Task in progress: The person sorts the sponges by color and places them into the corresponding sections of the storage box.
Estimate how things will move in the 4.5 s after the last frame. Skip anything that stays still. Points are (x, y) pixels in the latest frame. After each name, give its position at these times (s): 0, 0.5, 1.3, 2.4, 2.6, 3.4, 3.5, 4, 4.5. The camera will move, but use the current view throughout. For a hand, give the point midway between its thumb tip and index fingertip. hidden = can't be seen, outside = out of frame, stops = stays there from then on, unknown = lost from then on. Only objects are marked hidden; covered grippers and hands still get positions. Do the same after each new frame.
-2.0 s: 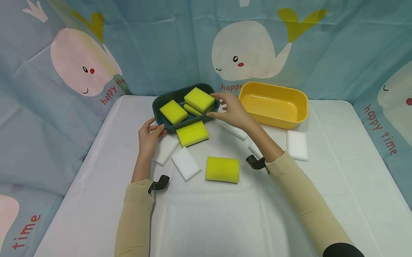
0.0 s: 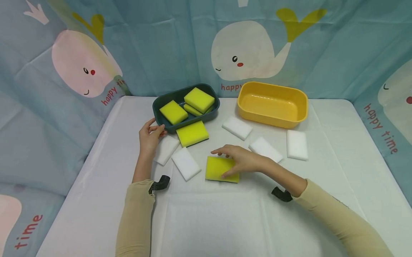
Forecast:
yellow scouring sponge: (222, 170) (222, 170) (222, 165) (202, 139) (197, 133) (179, 115) (177, 114) (171, 108) (168, 106)
right hand: (213, 166) (216, 172) (216, 166) (197, 138) (192, 132) (175, 114) (173, 113) (168, 106) (165, 105)

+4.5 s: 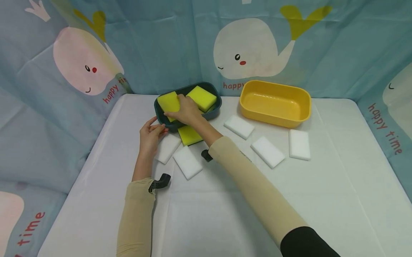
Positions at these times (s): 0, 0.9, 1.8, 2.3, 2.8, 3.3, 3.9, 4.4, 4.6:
right hand: (167, 104) (168, 108) (173, 109) (180, 113) (190, 122) (194, 129) (196, 132) (198, 133) (200, 131)

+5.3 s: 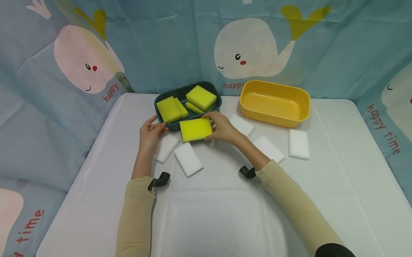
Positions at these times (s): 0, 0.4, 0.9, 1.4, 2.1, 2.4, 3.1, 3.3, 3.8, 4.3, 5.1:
yellow scouring sponge: (196, 129) (194, 129) (195, 122) (192, 109) (188, 102) (186, 103) (187, 99) (187, 99) (186, 102) stops
right hand: (200, 128) (198, 127) (198, 120) (195, 111) (189, 103) (188, 104) (189, 100) (188, 101) (185, 104) (187, 102) (191, 104)

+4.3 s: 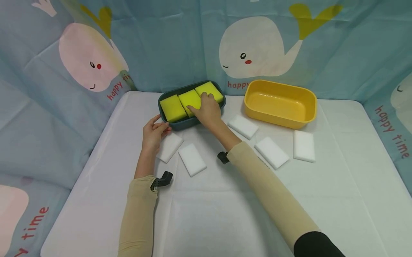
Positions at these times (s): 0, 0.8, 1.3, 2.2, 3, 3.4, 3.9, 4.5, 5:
left hand: (158, 118) (158, 118) (158, 118) (158, 118) (155, 119) (153, 122) (160, 129) (164, 139) (163, 145)
right hand: (190, 102) (195, 103) (211, 105) (249, 110) (289, 104) (312, 102) (319, 106) (313, 111) (313, 112)

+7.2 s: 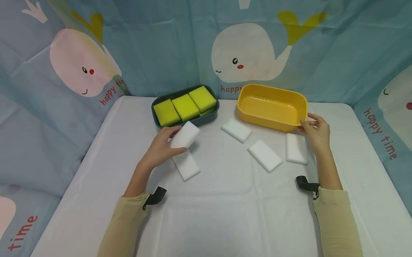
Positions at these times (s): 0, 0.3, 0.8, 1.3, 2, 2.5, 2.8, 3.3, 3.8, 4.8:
white foam sponge: (184, 137) (193, 133) (208, 123) (225, 110) (246, 96) (254, 95) (256, 93) (259, 107) (255, 107) (255, 107)
left hand: (179, 138) (188, 134) (205, 124) (221, 110) (242, 96) (249, 95) (252, 95) (256, 96) (248, 93) (229, 106)

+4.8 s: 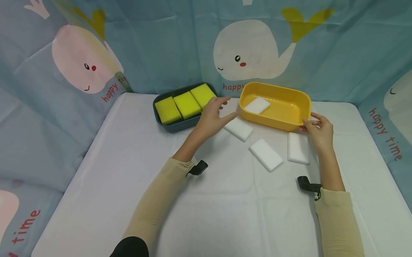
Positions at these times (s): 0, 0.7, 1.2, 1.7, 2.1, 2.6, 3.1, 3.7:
white foam sponge: (185, 157) (185, 157) (185, 157) (185, 157) (186, 168) (191, 170) (193, 170) (201, 158)
left hand: (230, 105) (198, 123) (181, 138) (175, 151) (175, 155) (181, 160) (182, 159) (187, 151)

